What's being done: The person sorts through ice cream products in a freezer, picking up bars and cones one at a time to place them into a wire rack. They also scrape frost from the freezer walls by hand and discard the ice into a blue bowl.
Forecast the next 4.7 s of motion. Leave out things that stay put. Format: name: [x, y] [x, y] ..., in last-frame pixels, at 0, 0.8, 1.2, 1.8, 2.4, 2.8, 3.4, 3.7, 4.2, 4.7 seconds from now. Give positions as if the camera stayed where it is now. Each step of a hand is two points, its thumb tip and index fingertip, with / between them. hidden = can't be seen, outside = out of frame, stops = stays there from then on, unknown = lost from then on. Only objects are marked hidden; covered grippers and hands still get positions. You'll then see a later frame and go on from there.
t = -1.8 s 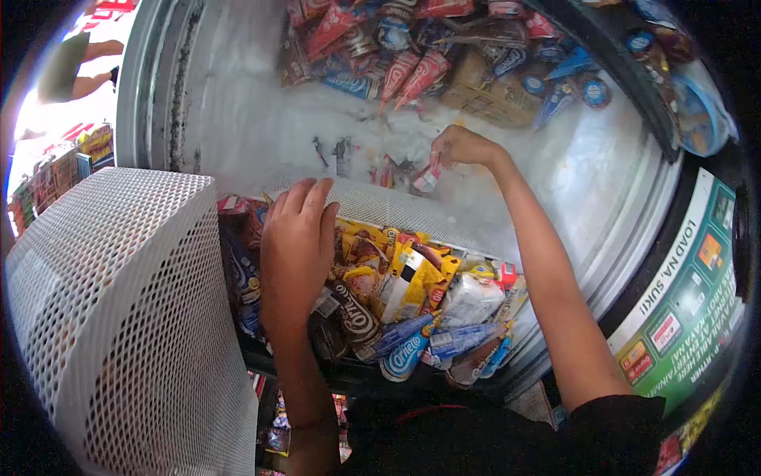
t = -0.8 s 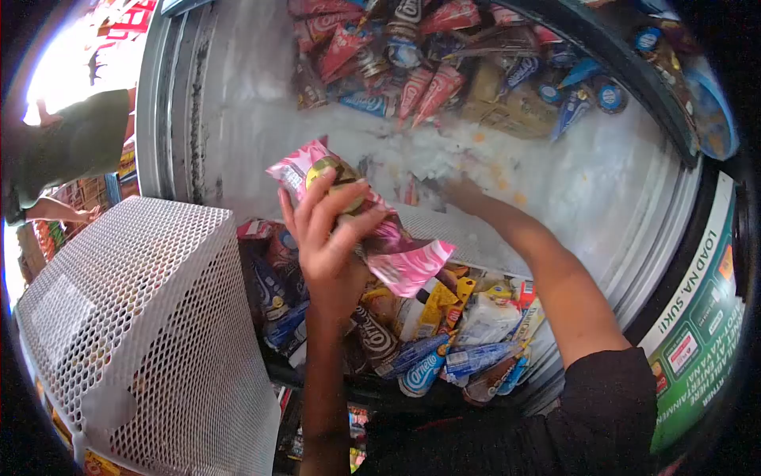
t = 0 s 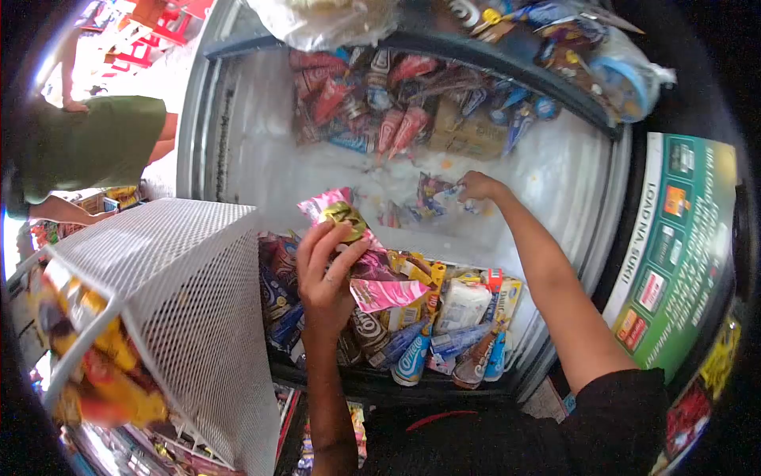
pink Magnum ice cream bar: [359, 252] [340, 427] [330, 445] outside outside outside stops
blue Boom Boom ice cream pack: [438, 194] [393, 370] [389, 408] [469, 368] [445, 356] outside [202, 475] [204, 464] outside outside
purple Boom Boom ice cream pack: hidden hidden hidden hidden [389, 360] outside outside outside outside outside
left hand: [362, 263]/[363, 240] [352, 435]/[340, 408] [334, 447]/[325, 429] outside outside outside outside outside outside outside
right hand: [463, 205]/[458, 194] [419, 419]/[397, 394] [399, 446]/[348, 420] [419, 354]/[397, 334] [404, 353]/[389, 340] outside outside outside outside outside

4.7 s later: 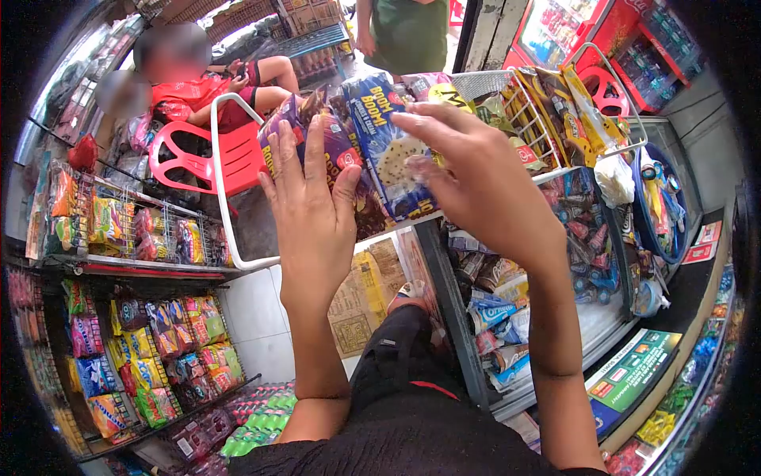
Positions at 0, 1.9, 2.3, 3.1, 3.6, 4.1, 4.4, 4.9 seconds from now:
left hand: [353, 165]/[321, 120] [588, 272]/[585, 260] [593, 268]/[585, 264] [490, 254]/[491, 258] [490, 275]/[488, 273] [499, 262]/[499, 267] [485, 271]/[484, 271] [479, 271]/[481, 267]
right hand: [429, 162]/[405, 115] [606, 292]/[600, 276] [599, 288]/[591, 282] [589, 357]/[593, 345] [587, 363]/[588, 354] stops

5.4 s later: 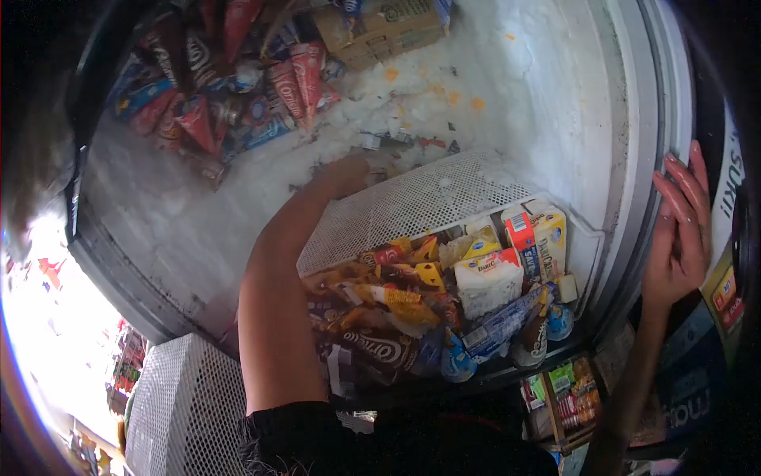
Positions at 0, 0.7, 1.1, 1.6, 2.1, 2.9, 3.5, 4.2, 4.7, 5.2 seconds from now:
pink and blue popsicle pack: [366, 172] [366, 173] [374, 158] [382, 298] [378, 295] [268, 326] [269, 335] hidden hidden hidden
left hand: [360, 181]/[359, 171] [358, 202]/[345, 199] [339, 218]/[337, 199] [322, 379]/[306, 375] [342, 344]/[288, 297] [329, 408]/[323, 394] [307, 437]/[321, 432] [257, 331]/[247, 295] [227, 246]/[209, 208] [264, 264]/[253, 244]
right hand: [678, 201]/[664, 172] [683, 218]/[677, 197] [679, 221]/[679, 205] [419, 291]/[413, 253] [405, 345]/[396, 315] [268, 338]/[261, 318] [276, 342]/[263, 327] unknown

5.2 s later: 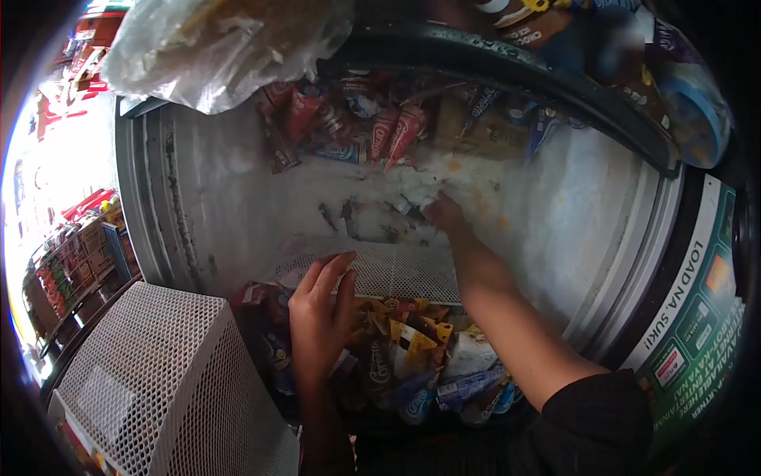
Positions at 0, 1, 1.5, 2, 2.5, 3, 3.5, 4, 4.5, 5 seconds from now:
pink and yellow popsicle pack: hidden [445, 208] [440, 233] [415, 270] [338, 258] [341, 250] [327, 258] [321, 243] [392, 247] [452, 313]
pink and yellow popsicle pack: hidden hidden hidden hidden hidden hidden [437, 184] [444, 183] [492, 282] [489, 315]
left hand: [349, 276]/[351, 257] [358, 268]/[363, 250] [362, 286]/[361, 264] [399, 296]/[392, 256] [333, 291]/[305, 273] [337, 282]/[307, 262] [329, 291]/[295, 271] [314, 283]/[299, 242] [363, 321]/[379, 291] [450, 379]/[437, 336]
right hand: [436, 189]/[433, 192] [445, 198]/[444, 200] [458, 242]/[463, 247] [475, 243]/[462, 254] [464, 173]/[455, 168] [440, 187]/[460, 177] [457, 199]/[461, 189] [450, 191]/[454, 181] [515, 265]/[504, 262] [568, 246]/[567, 231]

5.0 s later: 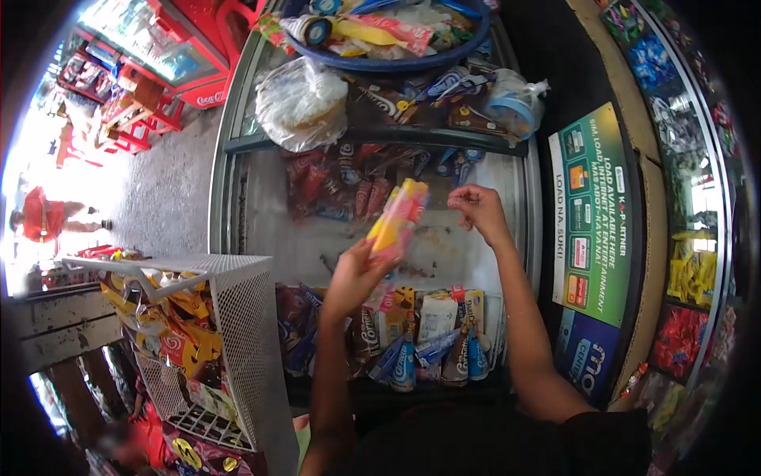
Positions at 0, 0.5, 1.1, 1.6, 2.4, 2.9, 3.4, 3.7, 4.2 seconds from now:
pink and yellow popsicle pack: [390, 220] [491, 57] hidden hidden hidden hidden hidden hidden [481, 67]
pink and yellow popsicle pack: [407, 220] [511, 66] hidden hidden hidden hidden hidden hidden [493, 62]
green and red watermelon popsicle pack: hidden hidden hidden hidden hidden hidden [411, 249] [433, 229] [397, 238]
left hand: [398, 259]/[389, 244] [509, 83]/[486, 72] [462, 158]/[473, 155] [389, 263]/[388, 262] [425, 276]/[427, 275] [419, 278]/[417, 274] [412, 246]/[407, 247] [426, 212]/[425, 218] [369, 245]/[373, 225]
right hand: [452, 202]/[452, 197] [457, 248]/[453, 234] [497, 206]/[495, 201] [527, 259]/[518, 243] [524, 259]/[521, 256] [524, 265]/[523, 258] [525, 258]/[519, 250] [524, 260]/[522, 249] [410, 281]/[412, 274]

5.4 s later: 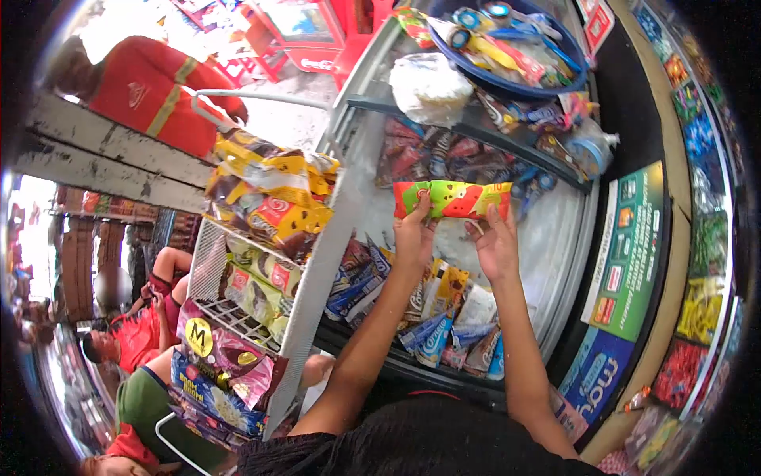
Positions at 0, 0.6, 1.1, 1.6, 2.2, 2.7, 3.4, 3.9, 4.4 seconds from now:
green and red watermelon popsicle pack: [452, 200] [463, 198] [469, 205] [378, 75] [370, 86] [370, 86] hidden hidden hidden
left hand: [423, 197]/[420, 190] [435, 208]/[435, 199] [465, 222]/[463, 209] [377, 85]/[357, 77] [458, 193]/[467, 200] [451, 206]/[445, 209] [419, 267]/[422, 266] [388, 261]/[392, 261] [426, 267]/[435, 268]
right hand: [492, 205]/[489, 192] [503, 192]/[502, 178] [479, 194]/[476, 182] [582, 246]/[584, 235] [500, 209]/[491, 199] [555, 247]/[557, 238] [567, 283]/[562, 288] stops

